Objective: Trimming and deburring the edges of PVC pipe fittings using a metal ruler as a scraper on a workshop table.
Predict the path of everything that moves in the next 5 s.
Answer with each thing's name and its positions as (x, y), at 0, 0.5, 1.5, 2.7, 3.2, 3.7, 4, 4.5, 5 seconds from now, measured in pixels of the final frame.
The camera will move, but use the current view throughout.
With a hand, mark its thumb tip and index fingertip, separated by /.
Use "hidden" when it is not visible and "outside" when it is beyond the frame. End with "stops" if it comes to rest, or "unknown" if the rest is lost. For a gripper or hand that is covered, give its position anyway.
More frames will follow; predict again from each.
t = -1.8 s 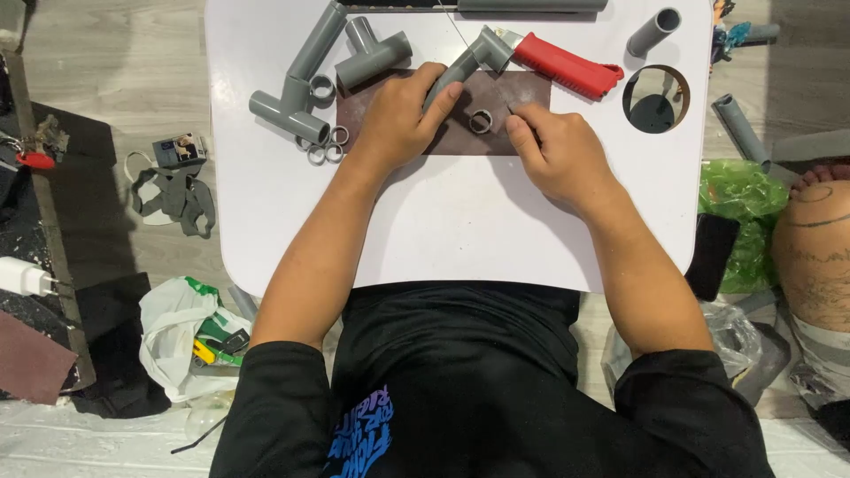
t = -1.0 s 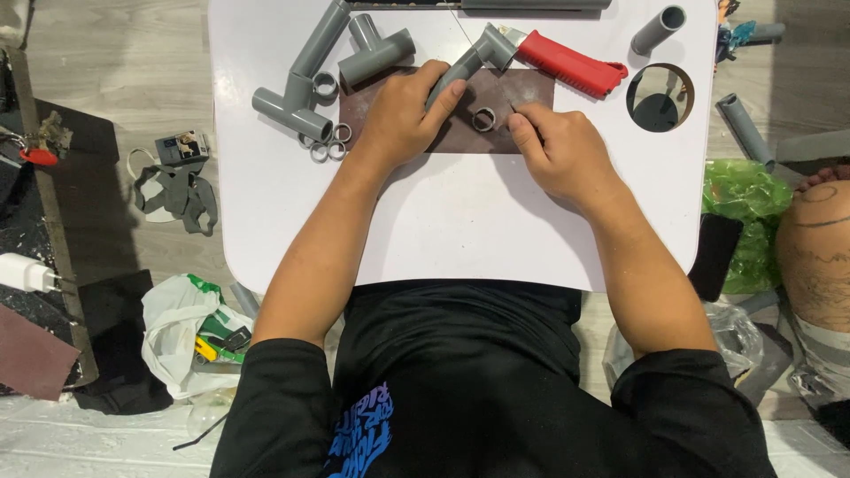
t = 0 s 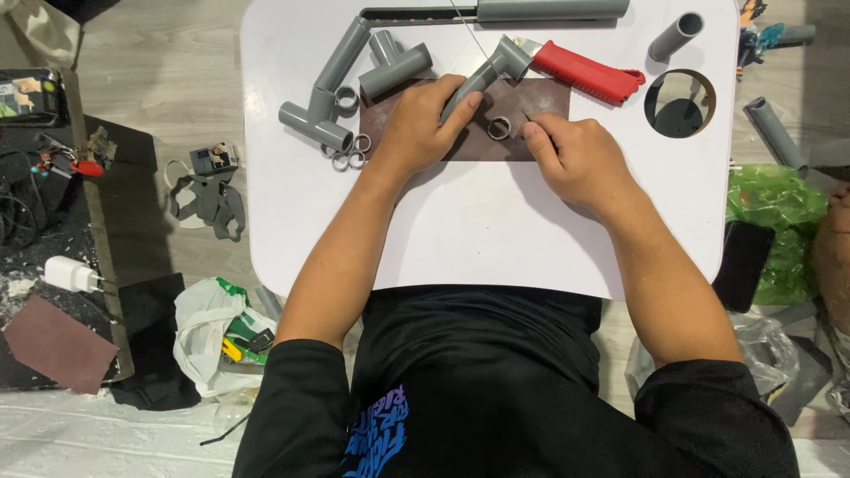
left hand: (476, 97)/(469, 101) (478, 101)/(469, 99) (476, 99)/(467, 97) (479, 104)/(472, 100) (481, 105)/(466, 94) (479, 101)/(466, 75) (478, 101)/(468, 90) stops
right hand: (531, 128)/(545, 152) (530, 128)/(540, 154) (530, 128)/(538, 152) (533, 127)/(534, 146) (534, 128)/(545, 142) (527, 126)/(534, 144) (528, 126)/(527, 140) (524, 126)/(529, 145) (525, 126)/(534, 142)

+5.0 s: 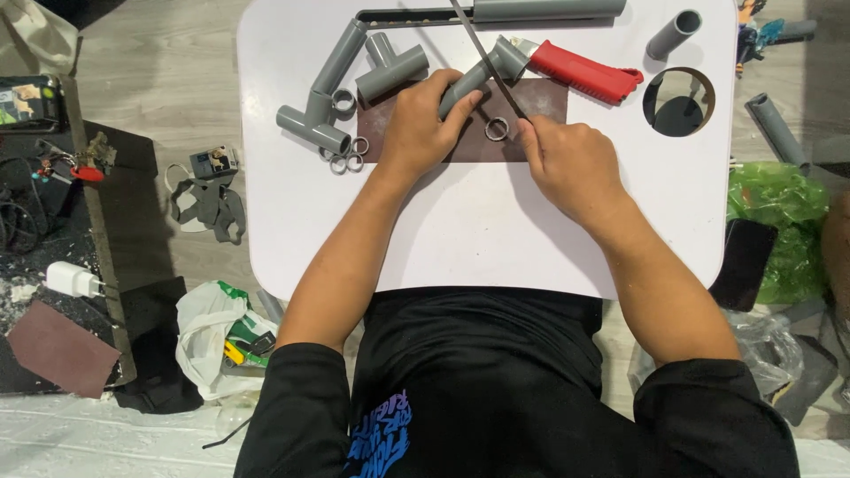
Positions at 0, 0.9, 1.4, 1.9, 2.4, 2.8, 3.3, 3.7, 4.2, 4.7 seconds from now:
thin metal saw blade: (489, 64) (486, 69) (488, 81) (488, 96) (490, 102) (493, 117) (495, 101) (488, 92) stops
left hand: (476, 94)/(466, 91) (470, 91)/(463, 79) (462, 88)/(457, 77) (464, 92)/(459, 83) (466, 95)/(460, 87) (467, 105)/(463, 100) (470, 109)/(460, 89) (474, 103)/(457, 96) (469, 96)/(449, 94) (470, 100)/(446, 100)
right hand: (525, 126)/(534, 143) (531, 124)/(511, 117) (534, 115)/(511, 119) (506, 136)/(501, 106) (573, 70)/(589, 58) (572, 70)/(594, 43) (518, 149)/(533, 135) (514, 139)/(536, 141) (514, 133)/(533, 139) (514, 129)/(531, 137)

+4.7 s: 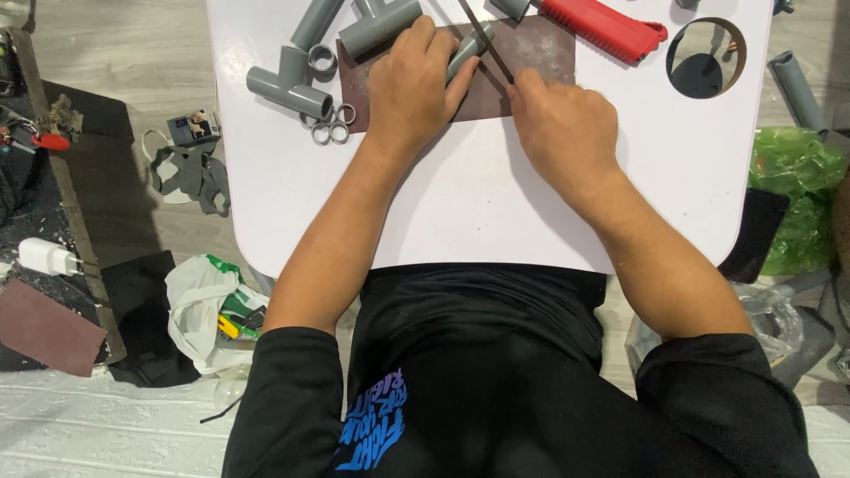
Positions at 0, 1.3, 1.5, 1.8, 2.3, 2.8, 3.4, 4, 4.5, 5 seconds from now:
thin metal saw blade: (489, 46) (487, 45) (483, 41) (484, 44) (482, 37) (484, 40) (489, 45) (480, 37) (475, 27) (473, 25)
right hand: (520, 91)/(538, 100) (512, 93)/(536, 104) (512, 95)/(537, 104) (507, 98)/(536, 108) (517, 98)/(538, 110) (529, 112)/(551, 114) (537, 116)/(559, 116) (528, 111)/(551, 112) stops

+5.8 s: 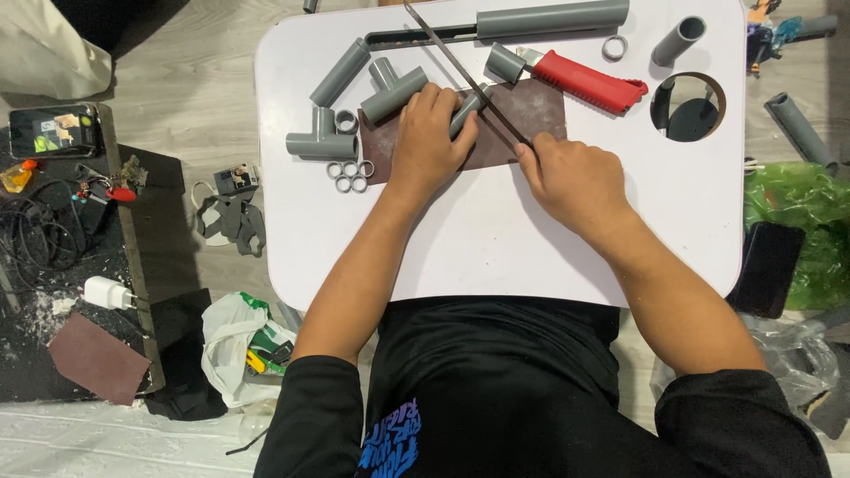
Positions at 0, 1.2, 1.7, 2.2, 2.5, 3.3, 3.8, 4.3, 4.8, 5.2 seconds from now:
thin metal saw blade: (475, 88) (481, 93) (487, 99) (483, 96) (480, 96) (488, 100) (484, 98) (487, 105) (495, 111) (492, 110)
right hand: (522, 149)/(550, 163) (529, 149)/(553, 153) (536, 160)/(562, 160) (544, 161)/(571, 167) (524, 150)/(548, 148) (528, 144)/(551, 145) (528, 145)/(553, 148) (525, 145)/(550, 144) (537, 155)/(563, 157) (534, 154)/(560, 157)

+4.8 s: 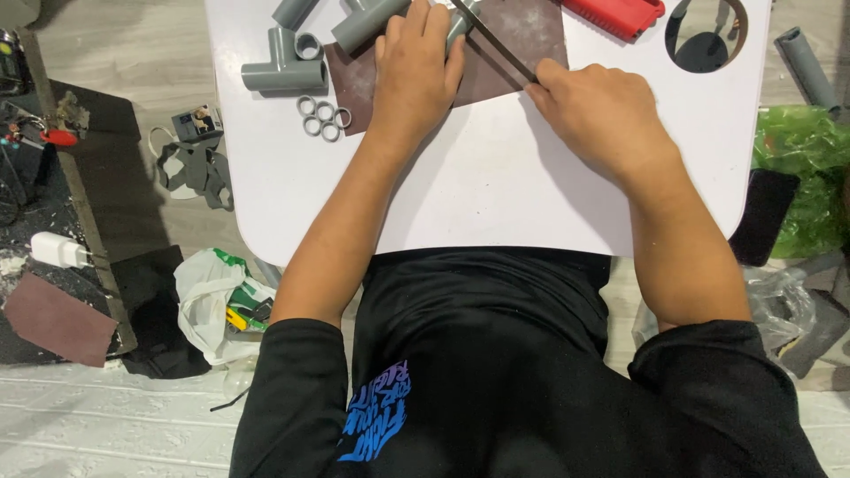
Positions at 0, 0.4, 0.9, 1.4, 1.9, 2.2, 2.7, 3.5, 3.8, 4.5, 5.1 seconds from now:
thin metal saw blade: (489, 36) (486, 35) (525, 13) (494, 18) (486, 26) (484, 29) (483, 32) (480, 26) (483, 29) (482, 28) (477, 24)
left hand: (457, 41)/(443, 43) (457, 41)/(444, 43) (460, 45)/(443, 45) (455, 26)/(453, 13) (464, 31)/(445, 31) (464, 34)/(442, 35) (461, 31)/(440, 39) stops
right hand: (535, 90)/(563, 92) (531, 88)/(560, 92) (542, 60)/(567, 77) (526, 68)/(550, 82) (520, 74)/(544, 85) (521, 74)/(547, 90) (523, 82)/(551, 95) (517, 74)/(544, 89) (519, 79)/(546, 89) (524, 85)/(550, 94) (512, 73)/(539, 87)

